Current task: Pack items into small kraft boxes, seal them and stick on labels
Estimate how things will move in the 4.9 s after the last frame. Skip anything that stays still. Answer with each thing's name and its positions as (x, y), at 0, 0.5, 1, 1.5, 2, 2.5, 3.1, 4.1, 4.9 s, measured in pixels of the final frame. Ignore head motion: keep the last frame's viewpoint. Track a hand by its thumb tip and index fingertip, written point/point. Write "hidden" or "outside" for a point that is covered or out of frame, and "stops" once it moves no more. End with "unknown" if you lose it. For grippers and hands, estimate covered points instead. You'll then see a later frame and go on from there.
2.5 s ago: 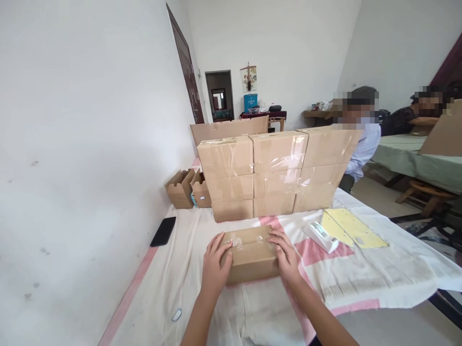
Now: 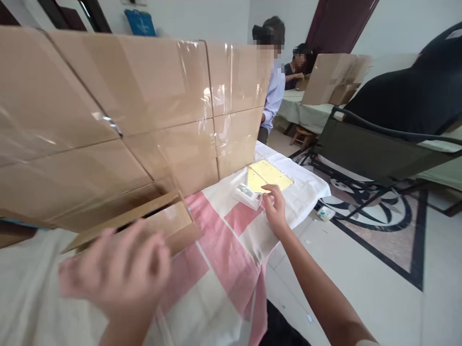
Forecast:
left hand: (173, 252)/(175, 241) (246, 206)/(246, 185) (250, 210)/(245, 186) (249, 210)/(246, 187) (248, 210)/(244, 186) (252, 211)/(242, 183) (252, 210)/(241, 183) (248, 208)/(239, 182) (247, 207)/(236, 181)
right hand: (265, 193)/(260, 190) (253, 197)/(252, 194) (257, 190)/(254, 199) (262, 190)/(256, 199) (262, 187)/(256, 198) (260, 191)/(253, 198) (252, 195)/(251, 199) (250, 197)/(257, 203) (250, 198)/(258, 203)

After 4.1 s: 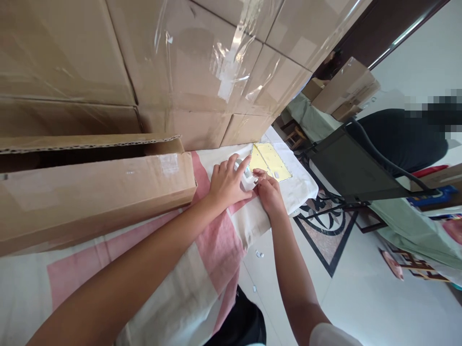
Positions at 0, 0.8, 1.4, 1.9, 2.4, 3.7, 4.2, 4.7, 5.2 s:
left hand: (248, 189)/(249, 157) (248, 188)/(246, 155) (248, 188)/(245, 155) (247, 187)/(242, 161) (248, 186)/(240, 162) (250, 175)/(243, 163) (246, 174)/(243, 162) (245, 174)/(243, 163) (239, 166)/(242, 163)
right hand: (257, 178)/(262, 186) (258, 179)/(264, 187) (259, 179)/(264, 187) (260, 179)/(264, 186) (263, 176)/(263, 182) (267, 177)/(264, 182) (265, 178)/(265, 182) (261, 182)/(267, 188) (262, 185)/(269, 191)

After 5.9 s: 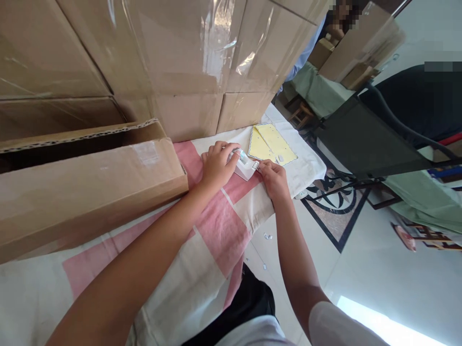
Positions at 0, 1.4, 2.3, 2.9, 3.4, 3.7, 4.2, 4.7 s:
right hand: (260, 165)/(268, 175) (258, 163)/(273, 174) (248, 164)/(262, 170) (250, 161)/(261, 169) (247, 166)/(259, 170) (257, 161)/(260, 169) (249, 167)/(254, 169) (250, 165)/(257, 170)

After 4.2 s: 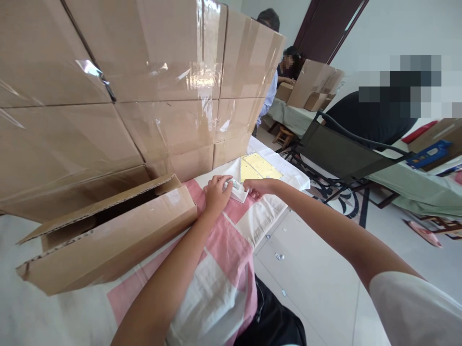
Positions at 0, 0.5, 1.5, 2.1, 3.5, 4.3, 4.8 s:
right hand: (242, 191)/(247, 192) (242, 190)/(248, 192) (257, 188)/(251, 189) (252, 188)/(255, 187) (245, 188)/(250, 187) (245, 189)/(251, 188) (249, 187)/(252, 188)

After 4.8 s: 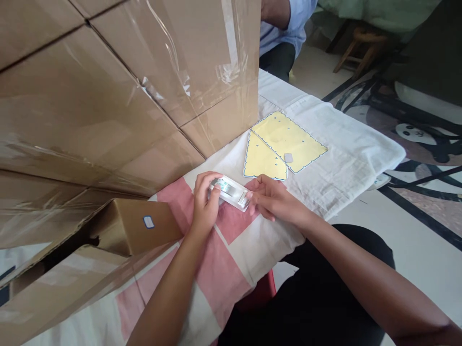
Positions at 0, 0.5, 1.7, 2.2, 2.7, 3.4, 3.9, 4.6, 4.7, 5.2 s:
small kraft box: (90, 266) (90, 266) (90, 266) (86, 272) (92, 264) (97, 259) (113, 244) stops
strip of clear tape: hidden (251, 198) (112, 334) outside (41, 276) (51, 266) (57, 260) stops
small grey-white label: (288, 158) (288, 158) (288, 158) (288, 158) (288, 158) (288, 158) (288, 158) (266, 166) (263, 167) (241, 176)
left hand: (218, 184)/(223, 177) (217, 184)/(223, 177) outside outside outside/(16, 307) (2, 292)/(38, 250) (29, 279)/(35, 240) (43, 277)/(37, 244) (42, 277)/(37, 245) (38, 280)/(37, 248)
right hand: (242, 198)/(254, 192) (250, 203)/(255, 197) outside (61, 283)/(56, 247) (69, 285)/(69, 245) (69, 287)/(71, 247) (109, 233)/(109, 204) (291, 163)/(286, 157) (287, 163)/(284, 159) (241, 186)/(237, 178)

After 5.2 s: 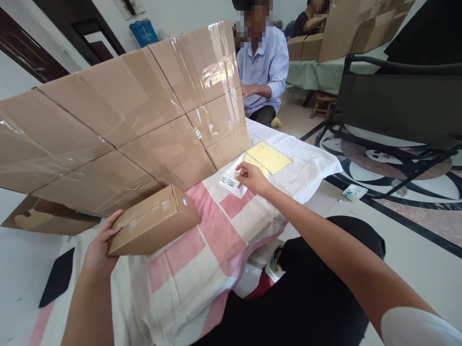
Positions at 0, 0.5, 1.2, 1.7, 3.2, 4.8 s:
small blue-edged white label: (185, 202) (194, 208) (199, 179) hidden (262, 167) (262, 167)
small grey-white label: (238, 171) (185, 202) hidden hidden (200, 193) (192, 194)
right hand: (238, 178)/(236, 173) (196, 211)/(187, 208) (215, 185)/(203, 182) (251, 163)/(251, 161) (194, 191)/(191, 191) (189, 191)/(187, 191)

